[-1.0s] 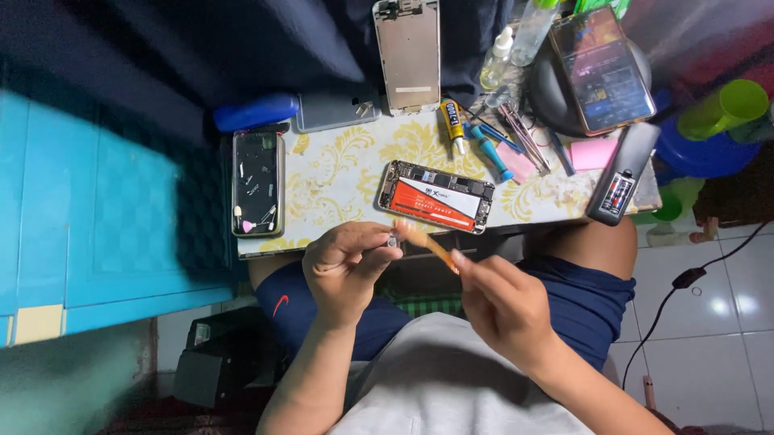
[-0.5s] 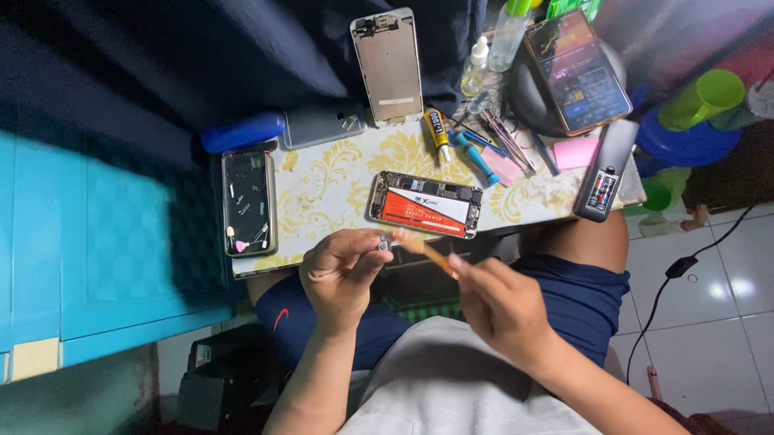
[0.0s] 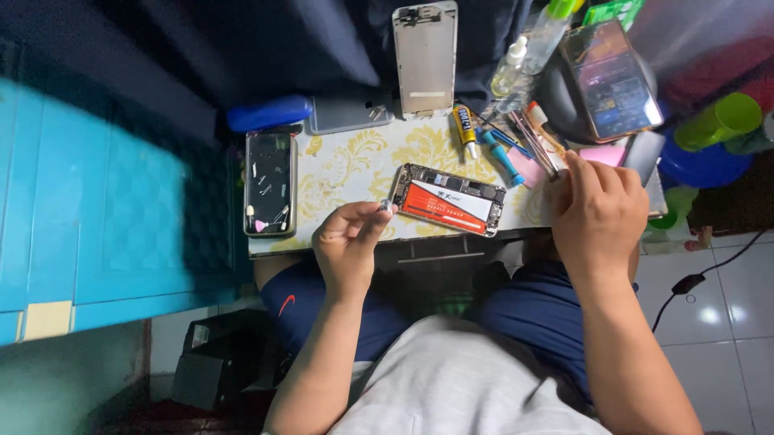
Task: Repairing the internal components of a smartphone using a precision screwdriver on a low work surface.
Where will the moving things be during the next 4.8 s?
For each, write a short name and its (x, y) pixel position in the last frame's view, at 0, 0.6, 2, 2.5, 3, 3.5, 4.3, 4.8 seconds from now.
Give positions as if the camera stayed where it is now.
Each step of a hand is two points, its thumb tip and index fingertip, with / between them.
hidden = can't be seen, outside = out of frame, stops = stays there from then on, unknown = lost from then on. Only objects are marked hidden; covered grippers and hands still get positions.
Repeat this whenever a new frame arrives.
small metal phone component: (385, 205) (416, 213) (403, 170) (401, 169) hidden hidden hidden hidden
opened smartphone with red and white battery: (447, 199) (447, 199) (420, 200) (421, 199) (427, 194) stops
left hand: (391, 213)/(382, 208) (407, 210)/(409, 213) (385, 207)/(372, 185) (389, 210)/(372, 178) (405, 205)/(385, 170) (400, 214)/(394, 166) (413, 202)/(402, 171) (411, 201)/(398, 173)
right hand: (571, 172)/(570, 156) (430, 221)/(424, 214) (411, 168)/(414, 170) (413, 164)/(412, 166) (412, 177)/(400, 166) (418, 178)/(410, 162) (429, 179)/(421, 173) (424, 187)/(403, 164)

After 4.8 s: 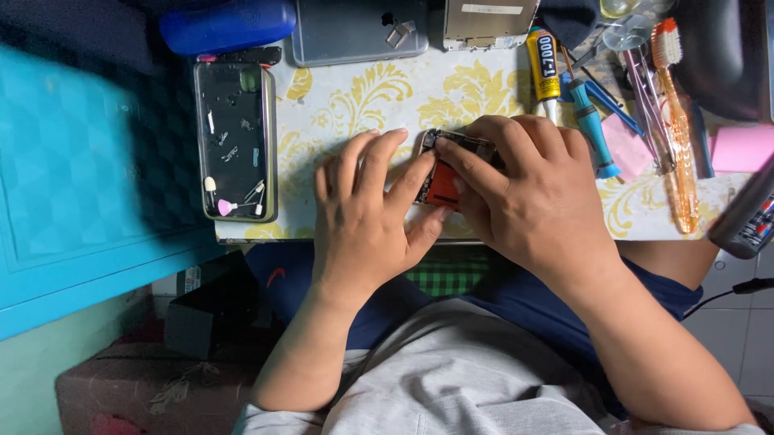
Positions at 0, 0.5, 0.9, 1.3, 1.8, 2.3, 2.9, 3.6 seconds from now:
left hand: (448, 205)/(430, 155) (432, 209)/(419, 144) (438, 208)/(420, 145) (433, 211)/(419, 144) (436, 211)/(424, 148) (435, 214)/(434, 148) (449, 206)/(434, 151) (453, 201)/(436, 134)
right hand: (467, 177)/(440, 141) (453, 174)/(438, 143) (463, 177)/(446, 148) (457, 172)/(435, 143) (458, 177)/(440, 151) (457, 176)/(449, 155) (467, 191)/(463, 157) (471, 190)/(474, 163)

